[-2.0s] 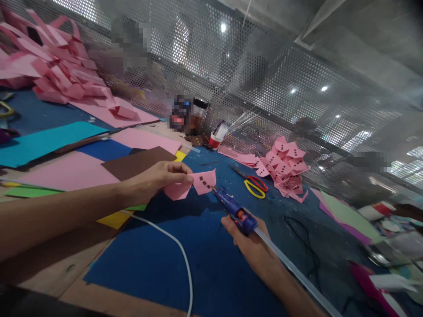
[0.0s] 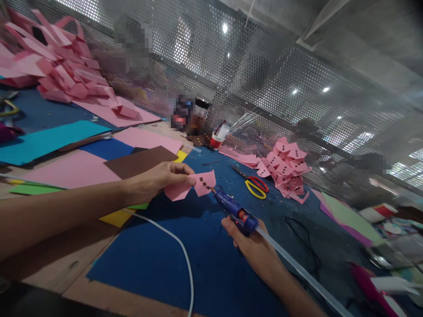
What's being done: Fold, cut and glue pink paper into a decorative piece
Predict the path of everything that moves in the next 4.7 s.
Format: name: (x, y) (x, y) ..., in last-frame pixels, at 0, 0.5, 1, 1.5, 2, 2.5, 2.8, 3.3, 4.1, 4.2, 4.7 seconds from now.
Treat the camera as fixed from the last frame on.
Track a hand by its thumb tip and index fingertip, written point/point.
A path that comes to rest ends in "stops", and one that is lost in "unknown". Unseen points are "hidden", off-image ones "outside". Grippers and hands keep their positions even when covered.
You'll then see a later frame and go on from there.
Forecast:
blue hot glue gun: (237, 213) (238, 213) (238, 214) (238, 214) (240, 213) (241, 211) (240, 211) (240, 210) (241, 212) (243, 211) (252, 205)
right hand: (225, 217)/(231, 235) (227, 218)/(230, 229) (226, 217)/(230, 229) (225, 219)/(229, 232) (226, 218)/(228, 227) (226, 217)/(227, 223) (226, 217)/(227, 224) (225, 218)/(226, 222) (226, 219)/(227, 224) (226, 218)/(227, 223) (236, 210)/(233, 217)

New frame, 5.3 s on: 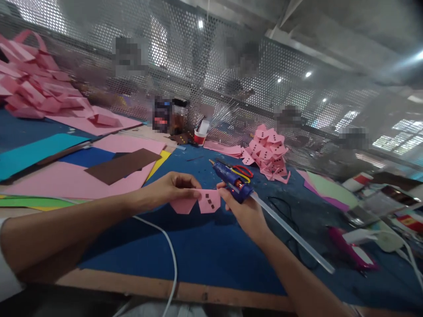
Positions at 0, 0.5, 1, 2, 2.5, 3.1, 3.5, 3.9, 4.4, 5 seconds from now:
pink paper cutout with brown dots: (197, 200) (193, 200) (184, 179) (183, 178) (183, 177) (189, 194) (191, 204) (202, 191) (202, 184) (201, 181)
blue hot glue gun: (233, 180) (229, 182) (221, 193) (222, 193) (222, 193) (233, 183) (220, 188) (234, 181) (235, 182) (213, 202)
left hand: (203, 195)/(201, 195) (201, 197)/(196, 197) (190, 174)/(186, 177) (190, 174)/(185, 177) (189, 173)/(186, 176) (196, 189)/(192, 190) (197, 200)/(195, 201) (192, 180)/(196, 179) (190, 179)/(188, 182) (187, 178)/(187, 181)
right hand: (222, 188)/(220, 186) (220, 189)/(217, 189) (214, 200)/(219, 207) (213, 201)/(217, 207) (215, 201)/(217, 206) (219, 190)/(219, 190) (212, 195)/(213, 197) (226, 188)/(225, 190) (226, 187)/(228, 189) (208, 208)/(215, 211)

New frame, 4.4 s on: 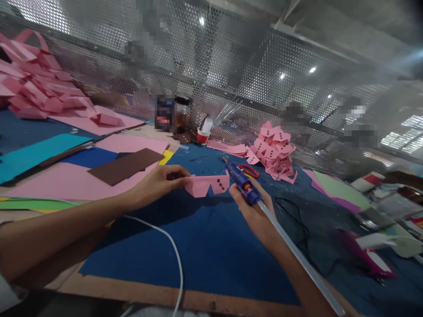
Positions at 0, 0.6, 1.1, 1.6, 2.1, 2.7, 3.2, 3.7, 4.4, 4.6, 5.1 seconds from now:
pink paper cutout with brown dots: (208, 185) (206, 182) (207, 183) (207, 183) (207, 184) (207, 183) (207, 183) (207, 183) (195, 156) (181, 148) (169, 140)
blue hot glue gun: (243, 183) (219, 204) (218, 203) (219, 203) (218, 204) (217, 205) (217, 205) (219, 204) (244, 180) (249, 176) (225, 180)
left hand: (194, 181)/(192, 183) (191, 179)/(191, 182) (192, 181)/(192, 183) (193, 180)/(192, 184) (193, 181)/(192, 185) (192, 181)/(191, 185) (193, 180)/(192, 185) (192, 180)/(191, 184) (178, 160)/(177, 163) (166, 152)/(165, 155) (155, 146)/(153, 147)
right hand: (233, 188)/(235, 191) (214, 211)/(221, 213) (214, 211)/(222, 215) (215, 211)/(223, 216) (214, 211)/(223, 217) (213, 212)/(225, 218) (214, 214)/(226, 219) (214, 211)/(227, 218) (232, 188)/(231, 195) (236, 182)/(236, 189) (215, 188)/(219, 196)

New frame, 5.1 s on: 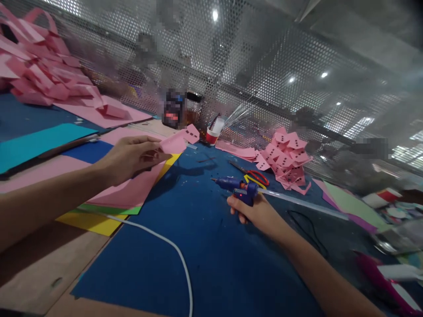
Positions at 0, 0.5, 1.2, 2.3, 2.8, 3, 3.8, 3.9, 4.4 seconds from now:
pink paper cutout with brown dots: (180, 140) (181, 141) (181, 142) (200, 165) (207, 171) (209, 173) (208, 180) stops
blue hot glue gun: (238, 188) (218, 187) (214, 187) (244, 212) (236, 222) (233, 226) (232, 228) (235, 228) (233, 224)
left hand: (165, 146)/(162, 146) (166, 149)/(164, 148) (168, 147)/(168, 147) (183, 170)/(184, 172) (190, 178)/(191, 181) (191, 181)/(191, 186) (191, 184)/(191, 189) stops
right hand: (228, 197)/(231, 206) (211, 198)/(218, 206) (209, 197)/(214, 204) (227, 222)/(228, 224) (219, 232)/(225, 234) (215, 232)/(225, 235) (219, 231)/(226, 235) (220, 231)/(226, 234) (225, 226)/(228, 228)

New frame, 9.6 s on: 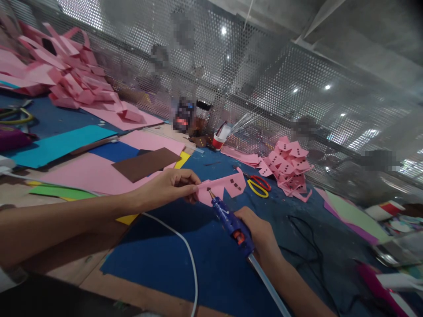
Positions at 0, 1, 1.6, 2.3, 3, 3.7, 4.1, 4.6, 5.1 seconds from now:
pink paper cutout with brown dots: (221, 187) (221, 188) (221, 189) (220, 181) (216, 171) (209, 162) (209, 162) (213, 169) (217, 179)
blue hot glue gun: (233, 226) (234, 225) (233, 224) (236, 225) (234, 228) (227, 217) (226, 215) (236, 214) (233, 213)
left hand: (203, 188)/(200, 191) (202, 190)/(200, 192) (203, 190)/(201, 193) (200, 185)/(199, 188) (199, 177)/(196, 180) (192, 167)/(190, 168) (192, 168)/(190, 169) (193, 173)/(193, 174) (197, 181)/(196, 182)
right hand: (237, 232)/(230, 227) (234, 230)/(230, 224) (235, 230)/(229, 224) (237, 227)/(231, 223) (233, 233)/(229, 230) (220, 228)/(226, 238) (219, 227)/(224, 235) (222, 222)/(226, 227) (222, 218)/(233, 226)

